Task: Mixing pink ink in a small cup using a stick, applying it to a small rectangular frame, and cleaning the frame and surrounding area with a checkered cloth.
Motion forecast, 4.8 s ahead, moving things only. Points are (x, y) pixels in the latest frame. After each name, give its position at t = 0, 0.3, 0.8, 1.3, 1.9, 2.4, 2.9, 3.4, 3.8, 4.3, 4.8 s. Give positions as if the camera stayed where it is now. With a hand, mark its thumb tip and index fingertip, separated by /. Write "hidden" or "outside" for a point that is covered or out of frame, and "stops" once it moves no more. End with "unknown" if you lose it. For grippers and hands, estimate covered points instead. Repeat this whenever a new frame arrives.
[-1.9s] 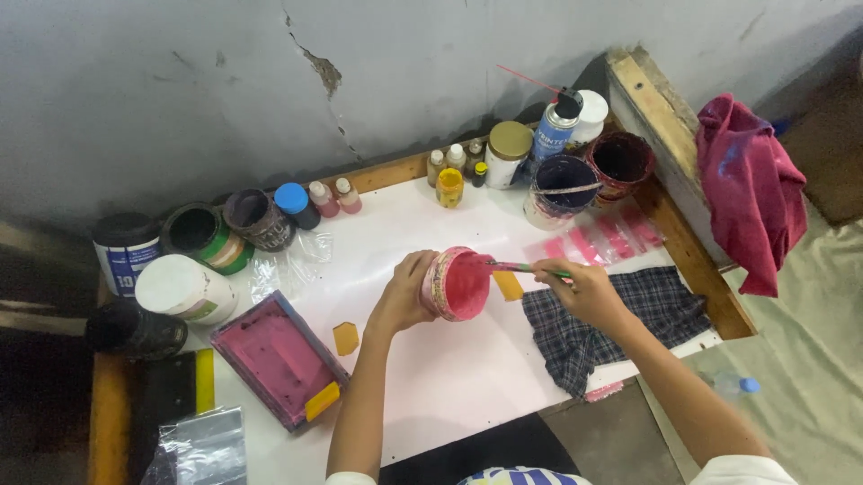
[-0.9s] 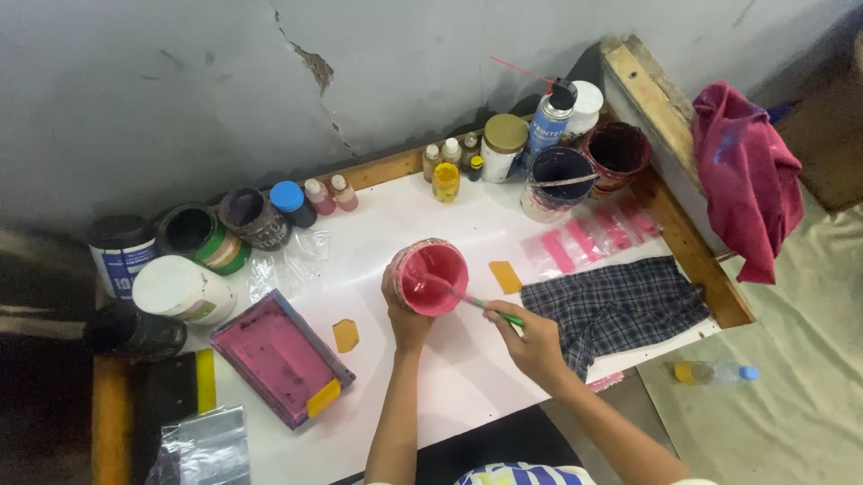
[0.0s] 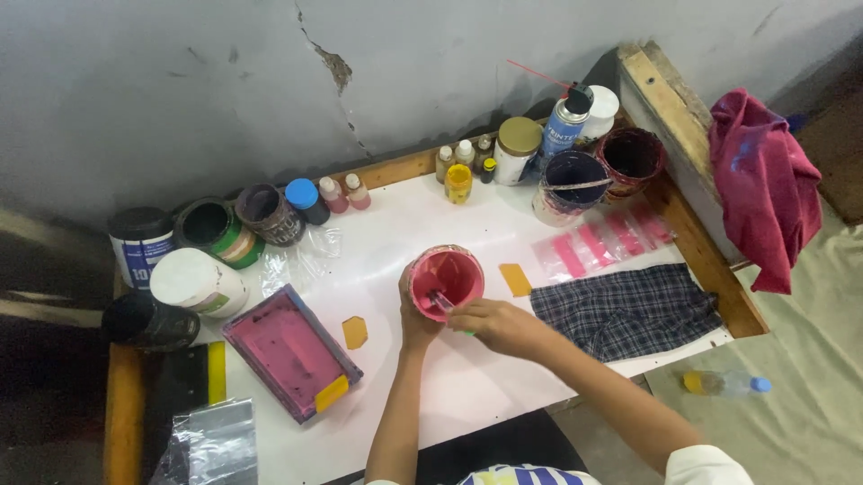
cup of pink ink: (446, 283) (451, 285) (451, 288) (449, 282) (442, 282) (427, 274) (427, 273) (429, 274) (434, 276) (449, 285) (456, 291)
green-handled mixing spatula: (449, 309) (462, 292) (469, 291) (471, 301) (478, 294) (489, 286) (480, 291) (477, 293) (476, 297) (456, 309) (470, 313)
left hand: (460, 295)/(415, 261) (471, 302)/(418, 257) (473, 306)/(419, 264) (465, 300)/(418, 267) (464, 297)/(407, 265) (466, 288)/(397, 255) (461, 292)/(400, 253) (462, 291)/(400, 254) (468, 292)/(403, 251) (471, 305)/(414, 260) (481, 313)/(429, 265)
right hand: (464, 324)/(446, 326) (483, 309)/(463, 309) (499, 314)/(474, 311) (492, 326)/(476, 321) (496, 296)/(491, 289) (522, 298)/(515, 289) (510, 309)/(503, 301) (510, 313)/(502, 306) (498, 313)/(492, 304) (481, 328)/(460, 325) (500, 328)/(481, 332)

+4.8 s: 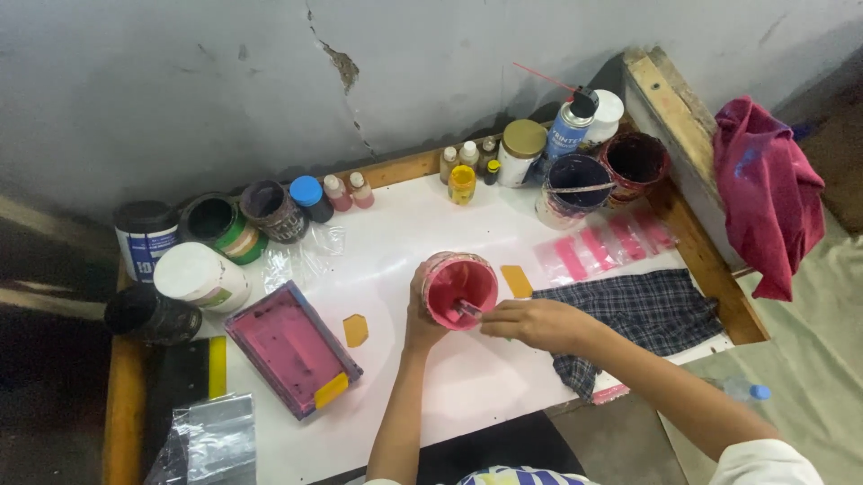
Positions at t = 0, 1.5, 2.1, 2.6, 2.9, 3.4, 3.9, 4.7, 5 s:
cup of pink ink: (458, 290) (459, 290) (444, 277) (457, 286) (459, 298) (478, 332) (457, 303) (461, 318) (467, 316)
green-handled mixing spatula: (472, 311) (490, 301) (495, 287) (493, 261) (467, 255) (458, 295) (473, 270) (479, 296) (458, 297)
left hand: (483, 312)/(433, 263) (476, 298)/(440, 266) (473, 298)/(415, 259) (486, 306)/(431, 263) (487, 332)/(438, 277) (498, 378)/(469, 299) (482, 332)/(424, 280) (483, 353)/(436, 289) (488, 362)/(446, 289)
right hand: (501, 327)/(483, 331) (507, 302)/(502, 295) (537, 297)/(529, 289) (494, 253)/(494, 251) (460, 249)/(457, 248) (460, 298)/(452, 303) (465, 273)/(461, 270) (485, 303)/(470, 298) (467, 301)/(451, 296)

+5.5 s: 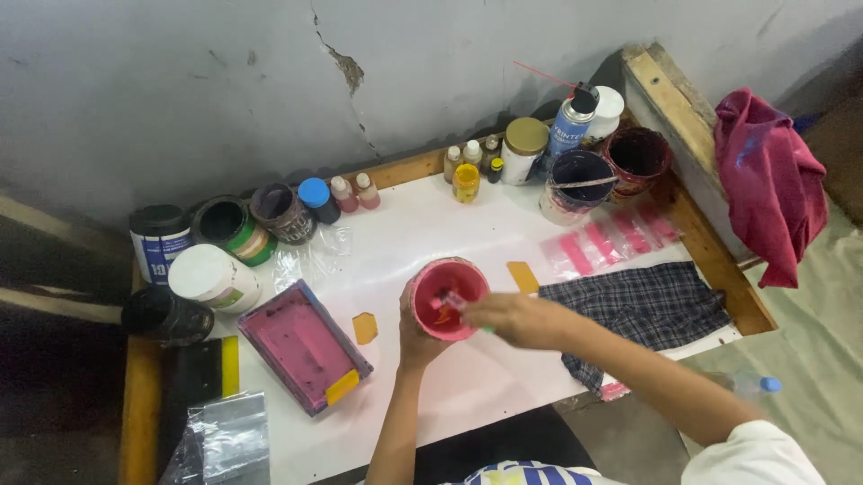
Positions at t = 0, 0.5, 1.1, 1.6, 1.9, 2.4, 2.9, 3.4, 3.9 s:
cup of pink ink: (449, 299) (445, 289) (427, 237) (411, 179) stops
green-handled mixing spatula: (461, 306) (467, 307) (458, 226) (418, 190) stops
dark checkered cloth: (634, 311) (634, 311) (630, 306) (614, 326) (553, 346) (512, 337) (520, 334) stops
left hand: (464, 327)/(436, 280) (461, 312)/(435, 276) (468, 252)/(411, 217) (436, 237)/(420, 228) (424, 289)/(465, 274) (461, 320)/(471, 298) (459, 330)/(471, 286) (495, 336)/(492, 307) (444, 325)/(473, 293)
right hand: (482, 325)/(460, 323) (489, 320)/(466, 318) (534, 300)/(545, 287) (580, 354)/(580, 353) (512, 343)/(519, 349) (463, 296)/(460, 299) (490, 308)/(487, 307) (472, 287)/(479, 295) (466, 308)/(476, 305)

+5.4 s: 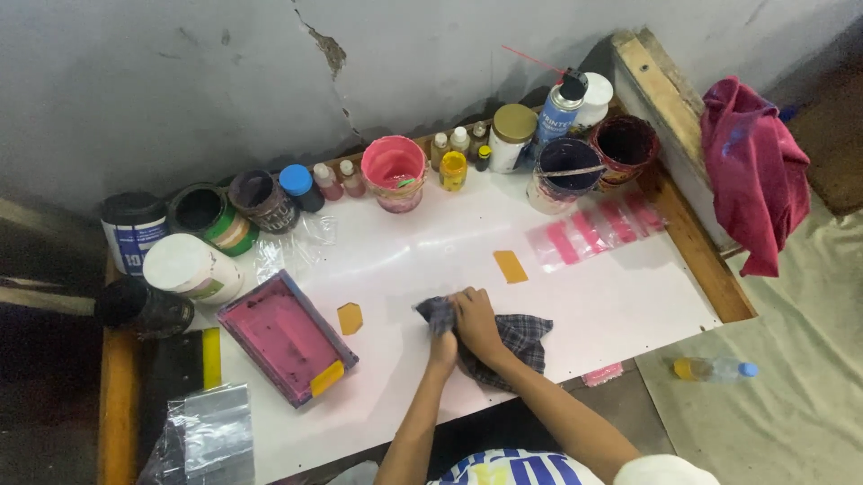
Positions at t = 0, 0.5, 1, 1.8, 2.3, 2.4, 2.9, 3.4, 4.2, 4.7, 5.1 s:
dark checkered cloth: (491, 339) (485, 333) (485, 329) (610, 312) (629, 295) stops
clear plastic strip: (313, 234) (313, 234) (313, 234) (313, 234) (313, 234) (313, 234) (313, 234) (319, 234) (383, 258) (416, 260) (428, 273)
left hand: (446, 309)/(448, 301) (451, 310)/(447, 331) (415, 310)/(421, 318) (469, 323)/(462, 312) (468, 321)/(462, 312) (467, 319)/(462, 311) (394, 257)/(383, 254) (353, 218)/(335, 218) (435, 286)/(425, 263) (425, 275)/(421, 276) (445, 293)/(425, 287)
right hand: (450, 298)/(448, 303) (438, 285)/(445, 311) (454, 341)/(450, 320) (578, 286)/(621, 270) (565, 279)/(601, 266) (573, 274)/(609, 262) (425, 316)/(441, 277) (418, 305)/(432, 267) (443, 291)/(439, 280) (468, 268)/(461, 267) (486, 260)/(482, 258)

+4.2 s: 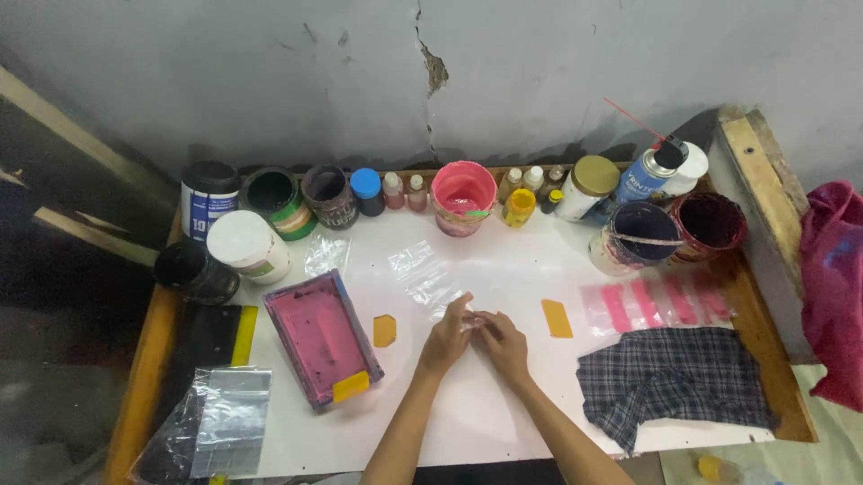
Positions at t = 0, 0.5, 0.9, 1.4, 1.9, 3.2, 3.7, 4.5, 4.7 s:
clear plastic strip: (429, 282) (461, 291) (471, 307) (500, 310) (494, 314) (490, 308) (483, 295) (493, 291) (489, 284)
left hand: (474, 321)/(470, 297) (467, 309)/(463, 308) (485, 332)/(465, 321) (447, 302)/(447, 300) (441, 302)/(414, 284) (410, 304)/(421, 305) (420, 298)/(399, 291) (436, 281)/(426, 287) (428, 270)/(417, 261)
right hand: (480, 328)/(478, 316) (511, 312)/(503, 307) (531, 307)/(527, 305) (569, 304)/(565, 303) (560, 310)/(566, 295) (559, 318)/(549, 308) (548, 309)/(553, 302) (553, 310)/(556, 304) (560, 291)/(564, 282)

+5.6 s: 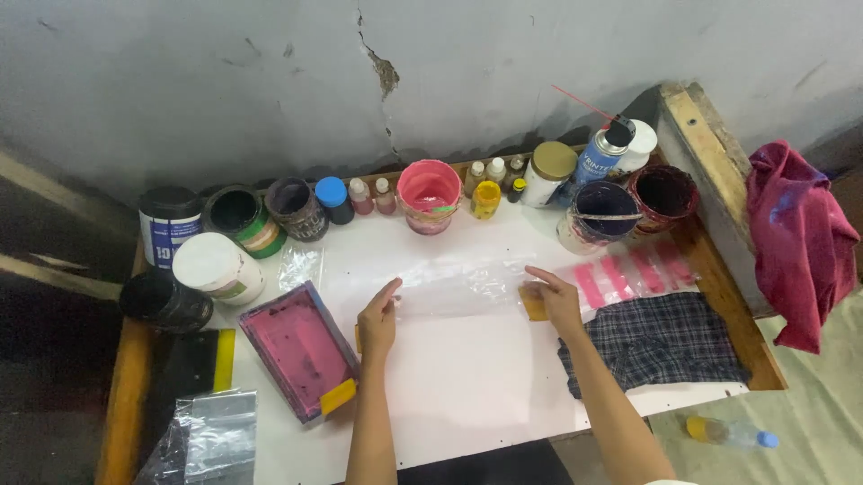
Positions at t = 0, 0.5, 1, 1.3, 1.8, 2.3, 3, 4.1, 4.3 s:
left hand: (393, 305)/(401, 282) (397, 291)/(397, 292) (386, 286)/(373, 282) (394, 299)/(402, 284) (395, 292)/(391, 280) (456, 289)/(457, 284) (481, 276)/(475, 257) (420, 299)/(408, 277) (419, 299)/(409, 276)
right hand: (541, 289)/(527, 267) (532, 270)/(532, 267) (517, 275)/(524, 265) (520, 282)/(515, 267) (517, 280)/(516, 267) (515, 282)/(514, 275) (520, 283)/(519, 279) (427, 298)/(435, 272) (465, 280)/(473, 257)

